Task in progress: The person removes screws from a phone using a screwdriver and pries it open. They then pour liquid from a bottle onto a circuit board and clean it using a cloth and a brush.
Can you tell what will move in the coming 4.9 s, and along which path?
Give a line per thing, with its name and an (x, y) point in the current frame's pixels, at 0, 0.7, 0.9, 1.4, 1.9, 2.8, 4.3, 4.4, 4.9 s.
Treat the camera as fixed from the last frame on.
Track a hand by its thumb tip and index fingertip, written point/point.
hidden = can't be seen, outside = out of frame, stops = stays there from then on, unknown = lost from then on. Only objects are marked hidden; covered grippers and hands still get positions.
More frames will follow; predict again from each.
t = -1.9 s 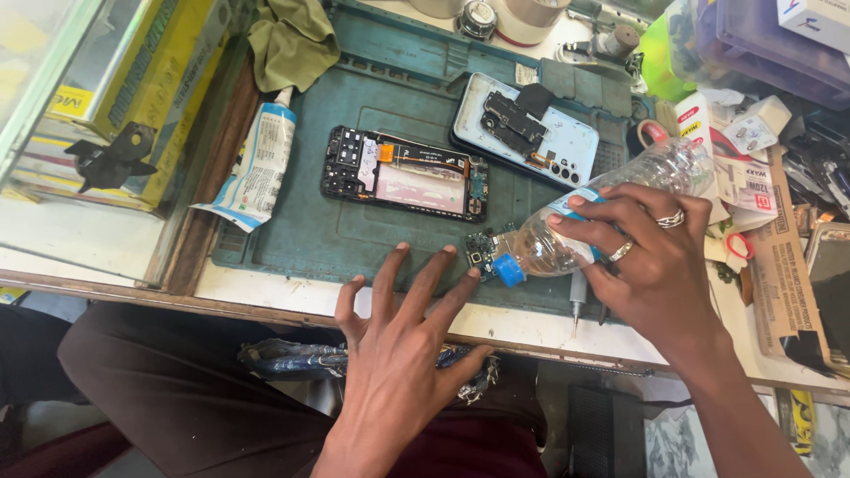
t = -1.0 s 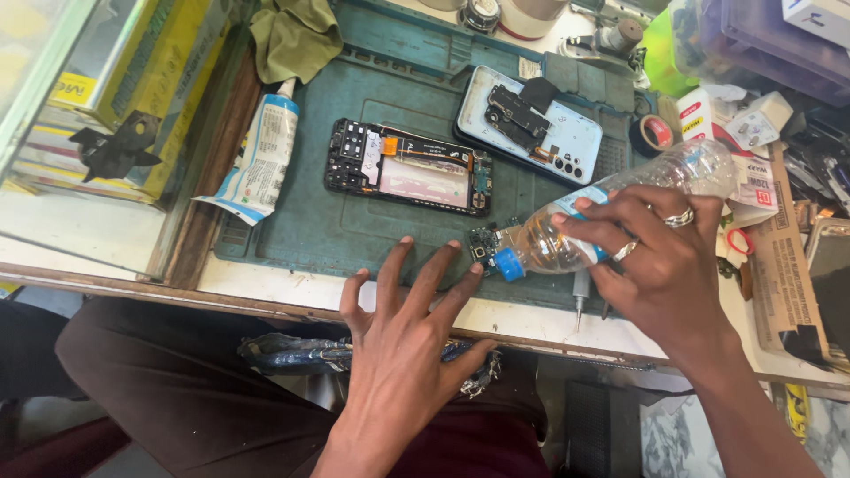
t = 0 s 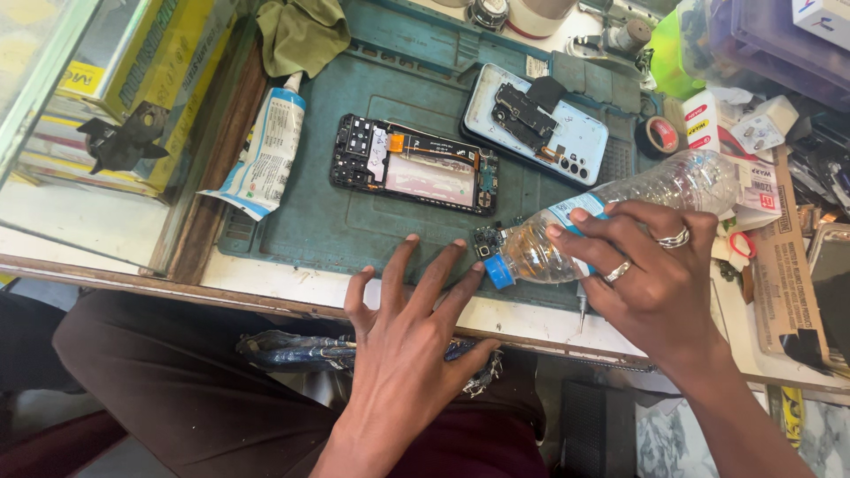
clear plastic bottle with blue cap: (608, 219) (699, 142) (729, 71) outside outside outside stops
purple toothbrush: hidden hidden hidden outside outside outside (515, 242) (550, 301) (678, 293)
left hand: (494, 352)/(476, 273) (494, 352)/(457, 253) (493, 349)/(441, 246) (472, 333)/(420, 245) (455, 318)/(406, 236) (463, 319)/(411, 226) (407, 293)/(378, 236) (459, 324)/(443, 296) (486, 269)/(474, 199)
right hand: (580, 261)/(559, 233) (661, 174)/(750, 114) (712, 97)/(811, 41) outside outside (590, 94)/(642, 30) (667, 222)/(709, 193) (640, 318)/(674, 279) (677, 277)/(679, 261)

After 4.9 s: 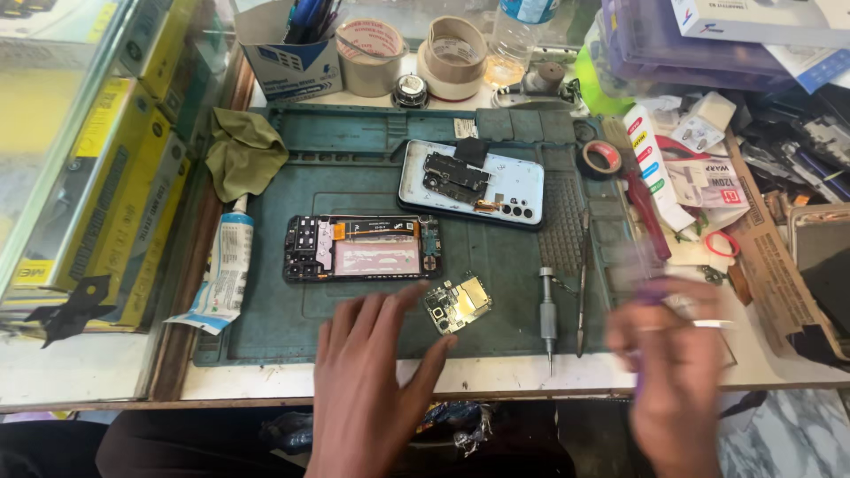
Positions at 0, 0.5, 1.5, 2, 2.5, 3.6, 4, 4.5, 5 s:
purple toothbrush: (643, 339) (575, 308) (523, 278) (484, 283) (572, 349) (609, 273) (543, 351) (585, 334) (595, 311)
green cloth: (246, 153) (246, 153) (465, 237) (374, 305) (475, 304) (479, 286) (457, 279) (447, 329) (469, 338)
left hand: (448, 347)/(419, 284) (453, 329)/(439, 252) (458, 193)/(455, 182) (267, 307)/(307, 278) (363, 291)/(422, 289) (430, 307)/(426, 282) (446, 319)/(428, 276) (441, 350)/(447, 288) (423, 331)/(403, 339)
right hand: (644, 318)/(646, 298) (569, 313)/(574, 297) (442, 326)/(489, 221) (424, 304)/(421, 270) (534, 323)/(545, 250) (547, 270)/(559, 290) (487, 307)/(520, 320) (499, 334)/(510, 290) (526, 305)/(513, 298)

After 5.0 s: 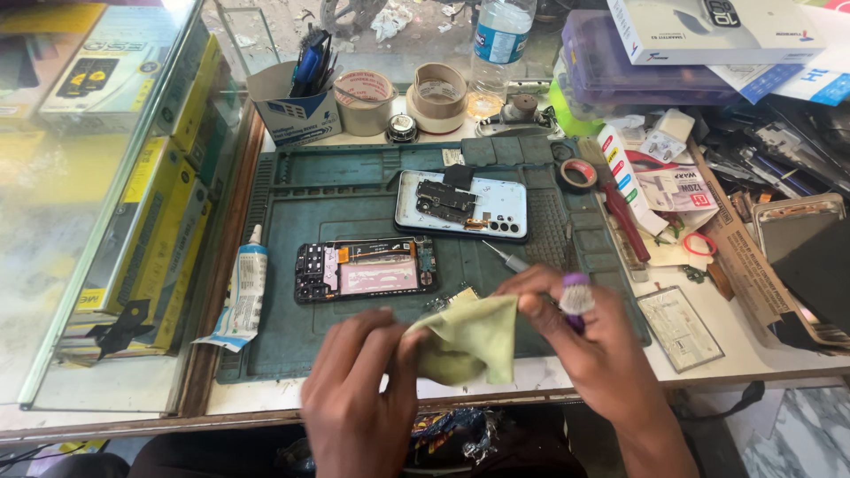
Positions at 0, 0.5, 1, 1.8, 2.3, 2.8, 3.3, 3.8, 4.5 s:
purple toothbrush: (575, 303) (497, 357) (610, 277) (638, 236) (603, 256) (566, 266) (548, 300) (489, 284) (609, 285)
green cloth: (467, 339) (406, 382) (477, 324) (483, 301) (490, 293) (475, 295) (453, 306) (419, 324) (462, 320)
small circuit board with gold shield: (454, 301) (454, 301) (454, 301) (454, 301) (454, 301) (454, 301) (454, 301) (461, 313) (528, 298)
left hand: (423, 329)/(407, 339) (357, 308)/(385, 345) (360, 287)/(410, 293) (432, 321)/(407, 272) (407, 303)/(406, 301) (438, 284)/(432, 272) (453, 312)/(445, 287) (393, 303)/(399, 307) (434, 310)/(418, 292)
right hand: (515, 303)/(503, 299) (436, 413)/(437, 341) (546, 266)/(546, 235) (573, 235)/(554, 222) (561, 276)/(566, 269) (511, 290)/(513, 285) (505, 313)/(484, 297) (474, 320)/(477, 276) (557, 298)/(561, 293)

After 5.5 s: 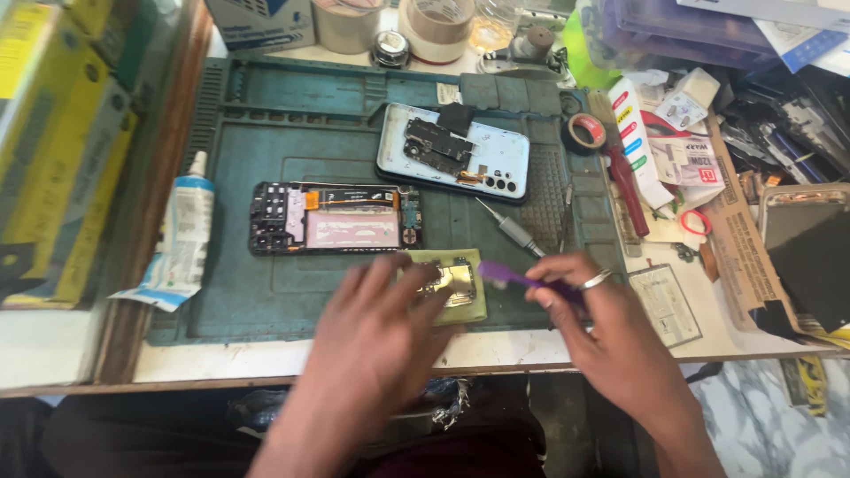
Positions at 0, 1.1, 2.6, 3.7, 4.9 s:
purple toothbrush: (545, 285) (523, 298) (522, 303) (529, 329) (498, 344)
left hand: (463, 330)/(443, 297) (468, 366)/(441, 299) (432, 367)/(436, 299) (419, 308)/(423, 290) (433, 272)/(428, 267)
right hand: (545, 295)/(543, 276) (502, 303)/(519, 300) (502, 305)/(519, 306) (512, 320)/(526, 314) (473, 304)/(476, 307)

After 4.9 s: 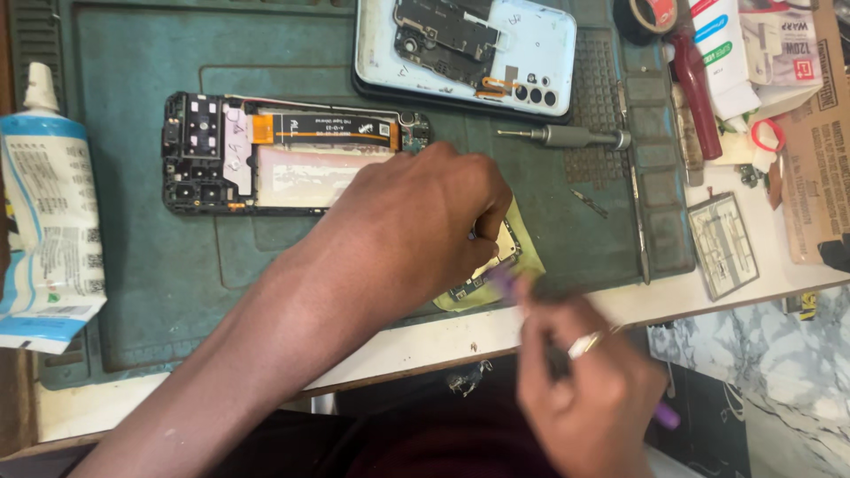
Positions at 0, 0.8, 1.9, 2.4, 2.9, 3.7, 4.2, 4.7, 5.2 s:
purple toothbrush: (578, 343) (576, 349) (576, 355) (556, 366) (567, 376) (589, 335) (603, 335) (603, 324) (595, 338)
left hand: (478, 245)/(470, 238) (462, 258)/(474, 228) (464, 262)/(473, 233) (463, 265)/(470, 237) (471, 259)/(478, 236) (466, 256)/(471, 238) (469, 264)/(469, 244) stops
right hand: (534, 286)/(543, 292) (522, 306)/(533, 319) (527, 301)/(537, 318) (520, 320)/(525, 333) (513, 309)/(522, 320) (523, 293)/(532, 310) (527, 288)/(537, 305) (538, 304)/(544, 317) (536, 313)/(543, 335)

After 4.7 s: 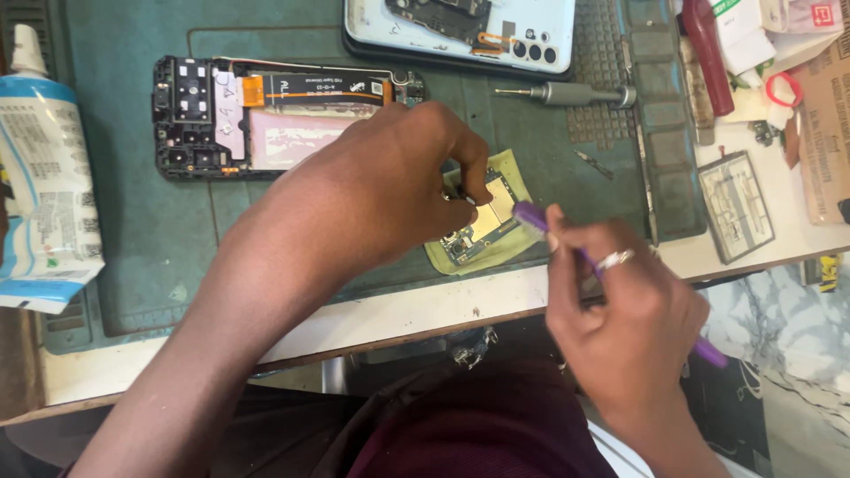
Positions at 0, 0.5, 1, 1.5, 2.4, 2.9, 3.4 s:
purple toothbrush: (611, 279) (602, 295) (611, 269) (640, 237) (636, 133) (684, 153) (684, 153)
green cloth: (485, 219) (485, 219) (485, 219) (485, 219) (485, 219) (510, 229) (546, 205)
small circuit board with gold shield: (482, 218) (477, 220) (477, 219) (479, 214) (479, 221) (495, 220) (546, 199)
left hand: (466, 216)/(463, 196) (463, 217)/(463, 186) (454, 218)/(456, 192) (478, 209)/(489, 168) (514, 135)/(501, 114) (465, 235)/(523, 204) (561, 196)/(558, 155)
right hand: (542, 259)/(549, 271) (540, 270)/(548, 291) (538, 236)/(554, 266) (570, 189)/(571, 195) (602, 178)/(616, 165) (601, 225)/(610, 219) (629, 217)/(647, 186)

